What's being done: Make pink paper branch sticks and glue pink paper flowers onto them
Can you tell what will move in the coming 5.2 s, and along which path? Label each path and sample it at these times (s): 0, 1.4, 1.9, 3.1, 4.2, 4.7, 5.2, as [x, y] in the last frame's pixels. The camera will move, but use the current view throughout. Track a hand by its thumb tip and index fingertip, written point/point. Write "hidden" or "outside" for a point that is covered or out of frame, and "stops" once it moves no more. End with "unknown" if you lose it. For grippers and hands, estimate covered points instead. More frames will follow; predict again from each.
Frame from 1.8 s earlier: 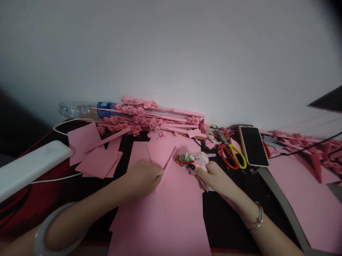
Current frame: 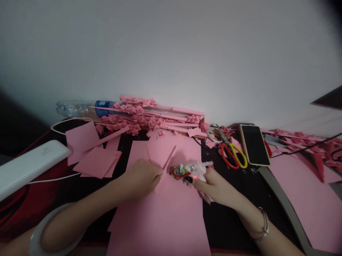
white hot glue gun: [191, 171] [187, 182] [188, 182] [197, 161] [199, 153] [198, 154] [197, 156]
right hand: [192, 181]/[200, 192] [189, 192]/[193, 196] [189, 191]/[196, 197] [196, 168]/[203, 189] [196, 159]/[202, 178] [196, 162]/[202, 177] [196, 162]/[200, 173]

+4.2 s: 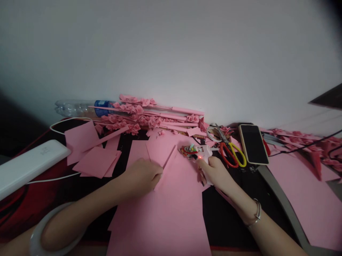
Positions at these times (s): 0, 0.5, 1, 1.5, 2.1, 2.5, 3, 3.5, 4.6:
white hot glue gun: [198, 152] [197, 153] [197, 155] [199, 152] [195, 160] [192, 168] [189, 173] [187, 178] [206, 151]
right hand: [196, 158]/[202, 177] [196, 161]/[202, 176] [195, 161]/[200, 171] [196, 160]/[198, 170] [195, 170]/[201, 180] [191, 180]/[200, 192] [191, 183]/[199, 194] [190, 189]/[198, 197] [203, 160]/[204, 163]

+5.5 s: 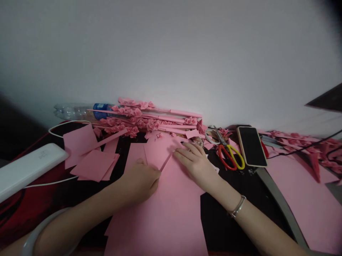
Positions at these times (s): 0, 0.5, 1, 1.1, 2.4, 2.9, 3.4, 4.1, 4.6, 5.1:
rolled pink paper stick: [163, 167] [159, 159] [161, 159] [161, 160] [162, 163] [161, 162] [162, 161] [162, 159] [163, 164] [163, 157]
left hand: [155, 177]/[151, 186] [144, 161]/[142, 171] [145, 155]/[147, 165] [147, 158]/[146, 169] [155, 167]/[155, 168] [143, 166]/[138, 175] [152, 160]/[148, 166] [154, 165]/[158, 164] [153, 165]/[154, 168] [152, 166]/[160, 158]
right hand: [183, 159]/[172, 152] [177, 155]/[174, 158] [178, 158]/[177, 162] [178, 161]/[178, 165] [172, 170]/[169, 169] [179, 168]/[175, 168] [176, 161]/[176, 163] [179, 158]/[175, 158] [177, 161]/[174, 162] [176, 158]/[175, 160]

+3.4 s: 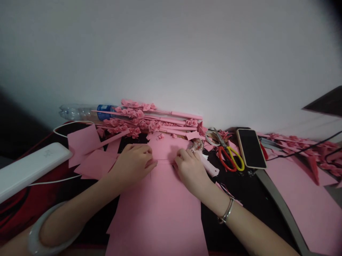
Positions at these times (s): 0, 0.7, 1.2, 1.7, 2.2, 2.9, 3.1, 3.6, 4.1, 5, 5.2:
rolled pink paper stick: [163, 161] [163, 159] [164, 164] [164, 158] [166, 158] [167, 146] [177, 127] [194, 129] [195, 145] [179, 159] [179, 160]
left hand: [154, 160]/[150, 166] [155, 165]/[159, 165] [155, 165]/[156, 168] [154, 166]/[161, 158] [155, 163]/[160, 144] [153, 162]/[156, 147] [155, 164]/[157, 152] [164, 174]/[174, 162] [164, 185]/[173, 166] [164, 173]/[166, 165] [166, 174]/[169, 162]
right hand: [177, 161]/[177, 163] [180, 159]/[176, 158] [178, 161]/[175, 163] [177, 159]/[176, 161] [180, 156]/[178, 159] [189, 149]/[187, 152] [198, 142]/[196, 142] [202, 150]/[202, 151] [200, 165]/[200, 166] [183, 179]/[184, 178] [183, 178]/[184, 178]

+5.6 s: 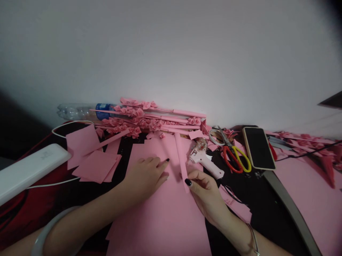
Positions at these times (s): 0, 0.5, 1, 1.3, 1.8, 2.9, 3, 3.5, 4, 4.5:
rolled pink paper stick: [182, 161] [181, 161] [182, 160] [185, 160] [172, 176] [174, 179] [174, 179] [172, 174] stops
left hand: [166, 173]/[167, 163] [167, 178]/[167, 162] [168, 169]/[166, 162] [167, 167]/[171, 164] [177, 176]/[172, 183] [180, 182]/[172, 196] [180, 181]/[171, 196] [176, 175]/[168, 185] [182, 182]/[171, 194] [178, 177]/[168, 187]
right hand: [187, 182]/[187, 180] [186, 181]/[187, 180] [187, 181]/[187, 179] [189, 180]/[189, 178] [187, 188]/[181, 186] [179, 193]/[191, 208] [181, 192]/[190, 208] [187, 182]/[187, 194] [178, 192]/[187, 202] [191, 180]/[190, 188]

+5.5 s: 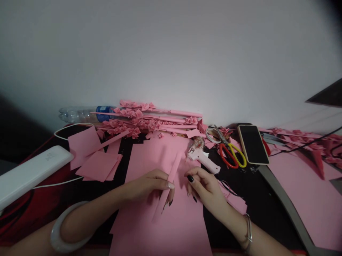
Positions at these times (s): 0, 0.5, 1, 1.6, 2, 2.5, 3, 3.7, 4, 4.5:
rolled pink paper stick: [168, 186] [164, 195] [159, 182] [152, 172] [159, 166] [162, 157] [164, 160] stops
red and yellow scissors: [228, 149] [228, 149] [227, 147] [229, 143] [220, 144] [197, 175] [190, 182] [189, 183] [189, 183] [195, 174]
left hand: [174, 187]/[171, 206] [181, 190]/[180, 206] [175, 172]/[182, 175] [166, 157]/[169, 165] [167, 161]/[171, 165] [165, 157]/[164, 170] [166, 161]/[160, 175] [166, 165]/[162, 178] [168, 164]/[162, 178] [169, 162]/[158, 177]
right hand: [189, 176]/[186, 180] [190, 175]/[191, 195] [228, 155]/[232, 146] [230, 153]/[233, 146] [220, 161]/[223, 154] [197, 188]/[205, 184] [190, 195]/[198, 190] [191, 197]/[199, 194] [189, 196]/[200, 196] [188, 190]/[200, 187]

